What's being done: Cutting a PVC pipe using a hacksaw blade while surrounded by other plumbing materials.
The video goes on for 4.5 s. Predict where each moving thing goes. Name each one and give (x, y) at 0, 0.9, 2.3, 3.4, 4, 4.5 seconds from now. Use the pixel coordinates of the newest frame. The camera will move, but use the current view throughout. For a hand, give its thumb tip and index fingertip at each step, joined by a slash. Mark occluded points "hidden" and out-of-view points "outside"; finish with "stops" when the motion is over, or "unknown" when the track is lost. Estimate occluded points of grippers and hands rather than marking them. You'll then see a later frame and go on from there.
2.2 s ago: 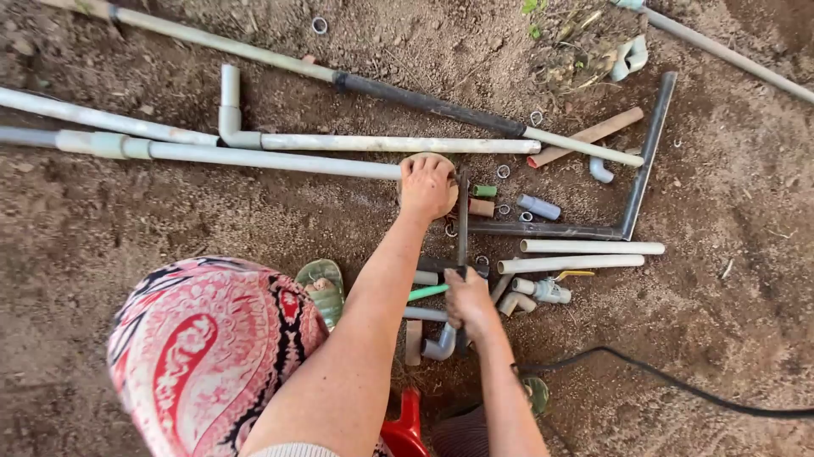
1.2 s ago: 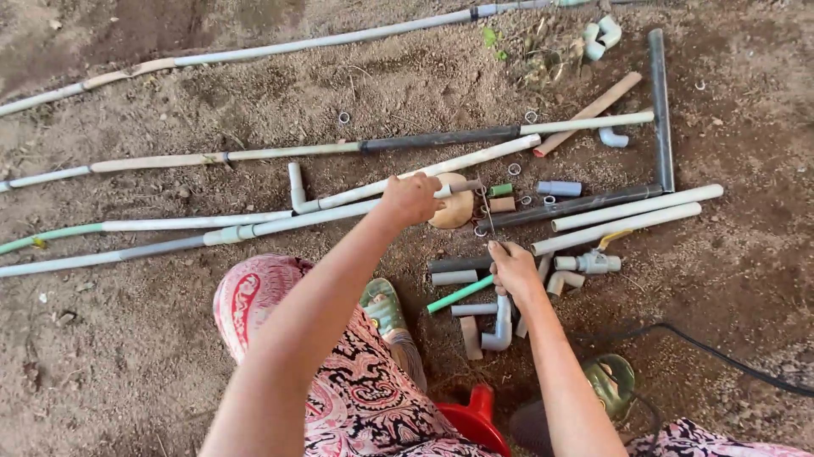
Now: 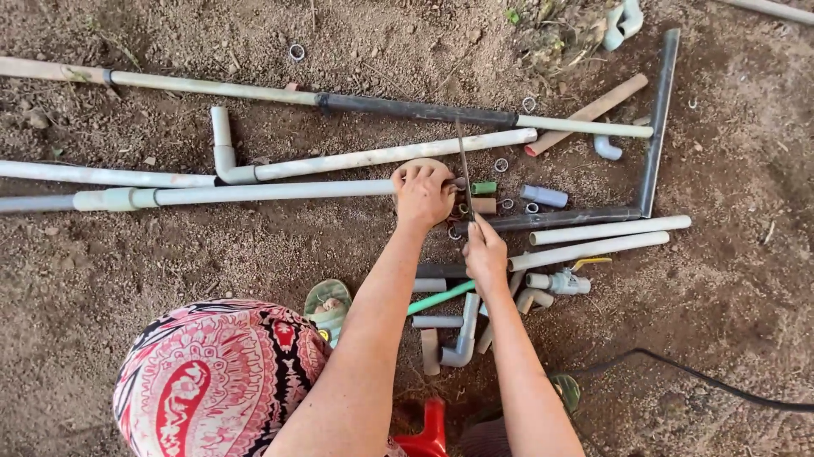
hacksaw blade with black handle: (467, 188) (476, 242) (467, 184) (466, 174) (472, 240) (468, 198)
right hand: (473, 225)/(474, 217) (480, 275)/(482, 265) (471, 214)/(479, 206) (470, 210)/(474, 196) (469, 275)/(478, 262) (470, 239)/(476, 227)

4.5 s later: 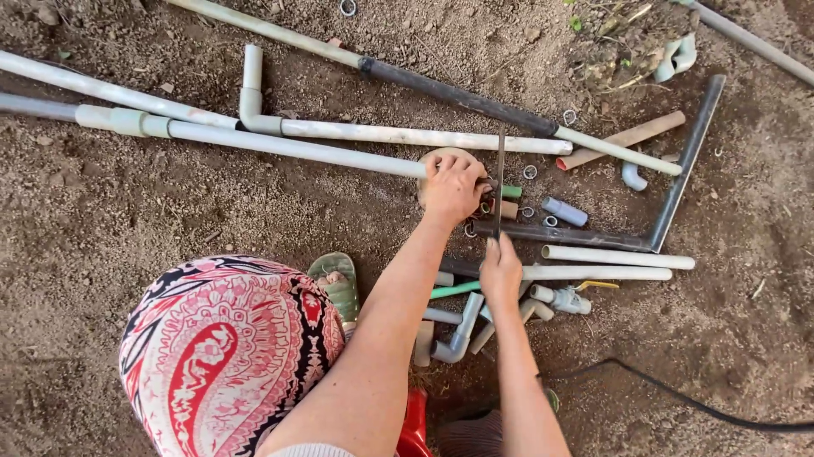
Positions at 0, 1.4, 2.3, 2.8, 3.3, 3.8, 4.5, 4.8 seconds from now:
hacksaw blade with black handle: (499, 201) (499, 171) (498, 204) (499, 194) (496, 250) (500, 183) (495, 246) (502, 176)
right hand: (493, 241)/(499, 231) (498, 206)/(505, 202) (483, 242)/(491, 232) (481, 232)/(490, 222) (486, 287)/(491, 274) (492, 218)/(499, 210) (502, 280)/(499, 270) (504, 214)/(501, 208)

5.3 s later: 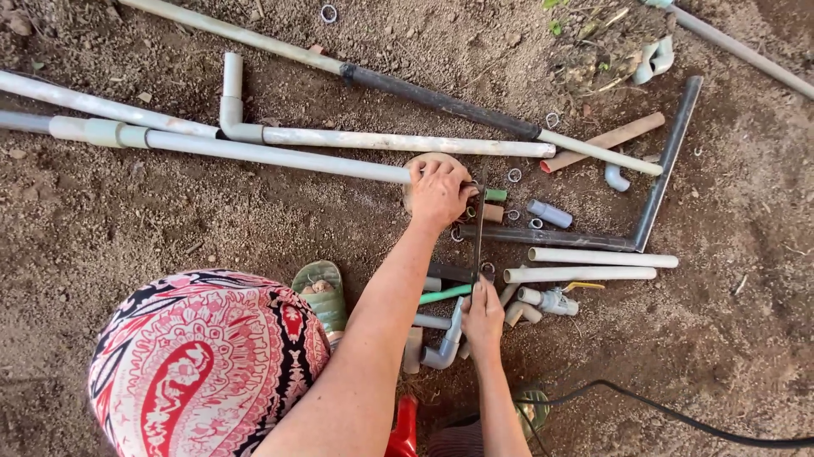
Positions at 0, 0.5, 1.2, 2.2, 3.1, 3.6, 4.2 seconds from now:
hacksaw blade with black handle: (478, 249) (484, 178) (479, 250) (480, 247) (480, 251) (483, 208) (479, 230)
right hand: (481, 284)/(474, 277) (488, 215)/(486, 211) (483, 286)/(474, 276) (482, 285)/(475, 277) (481, 286)/(474, 280) (485, 247)/(477, 243) (480, 272)/(475, 266)

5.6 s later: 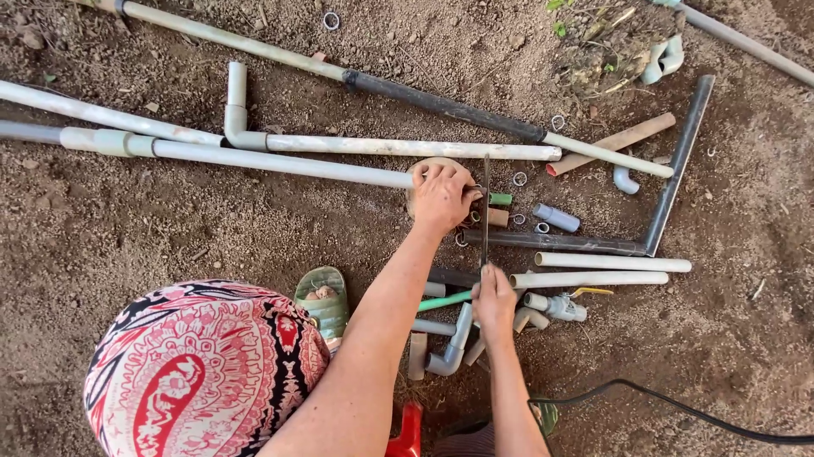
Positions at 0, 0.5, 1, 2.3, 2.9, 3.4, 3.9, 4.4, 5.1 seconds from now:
hacksaw blade with black handle: (485, 228) (484, 213) (484, 220) (487, 176) (485, 255) (501, 270) (507, 254) (504, 241) (492, 272)
left hand: (476, 195)/(469, 186) (475, 194)/(468, 186) (476, 194)/(466, 185) (475, 193)/(468, 184) (474, 195)/(469, 184) (451, 205)/(453, 181) (507, 302)/(510, 240) (471, 195)/(460, 151) (521, 268)/(544, 214)
right hand: (487, 268)/(480, 264) (481, 248)/(478, 246) (488, 263)/(484, 259) (488, 213)/(484, 211) (484, 288)/(476, 282) (498, 293)/(490, 289) (504, 280)/(504, 277) (483, 279)/(483, 295) (477, 298)/(492, 295)

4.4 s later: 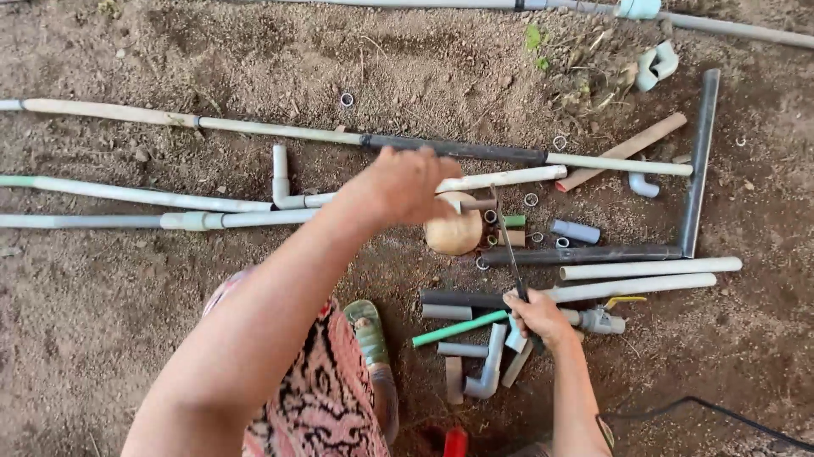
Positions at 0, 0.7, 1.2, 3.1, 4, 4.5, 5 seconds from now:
hacksaw blade with black handle: (511, 256) (506, 286) (497, 297) (486, 297) (491, 272) (482, 269) (472, 259)
left hand: (458, 217)/(447, 183) (488, 268)/(506, 223) (444, 255)/(452, 209) (472, 259)/(484, 218) (475, 232)/(470, 215) (460, 213)/(456, 195) (461, 216)/(456, 210)
right hand: (506, 296)/(508, 312) (499, 314)/(517, 311) (487, 314)/(507, 311) (734, 392)/(751, 392) (469, 311)/(487, 288) (483, 313)/(495, 297) (480, 300)/(480, 289)

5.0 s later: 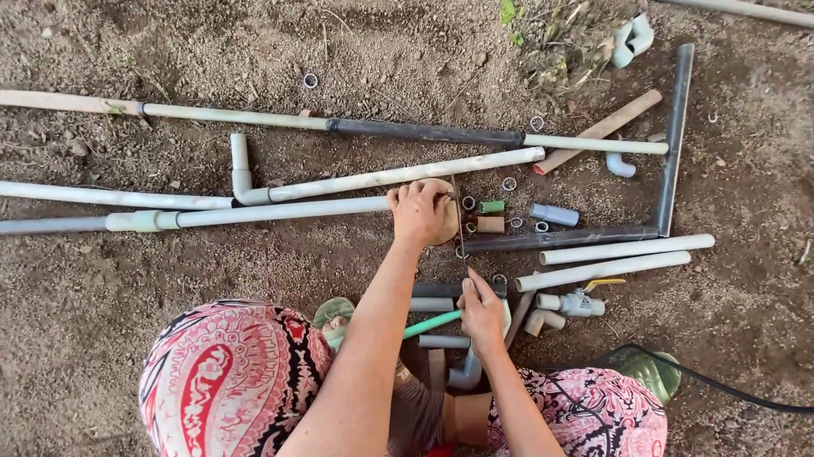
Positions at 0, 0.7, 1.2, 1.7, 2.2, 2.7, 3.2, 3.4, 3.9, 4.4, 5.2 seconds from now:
hacksaw blade with black handle: (463, 241) (455, 192) (455, 235) (453, 191) (456, 240) (450, 190) (454, 242) (455, 225) (452, 193) (458, 242) (456, 223)
right hand: (469, 283)/(469, 273) (459, 229)/(461, 221) (468, 283)/(470, 271) (460, 230)/(462, 219) (471, 285)/(475, 270) (459, 226)/(463, 215) (464, 290)/(471, 276) (464, 265)/(471, 254) (458, 235)/(465, 223) (470, 287)/(477, 274) (463, 268)/(471, 256)

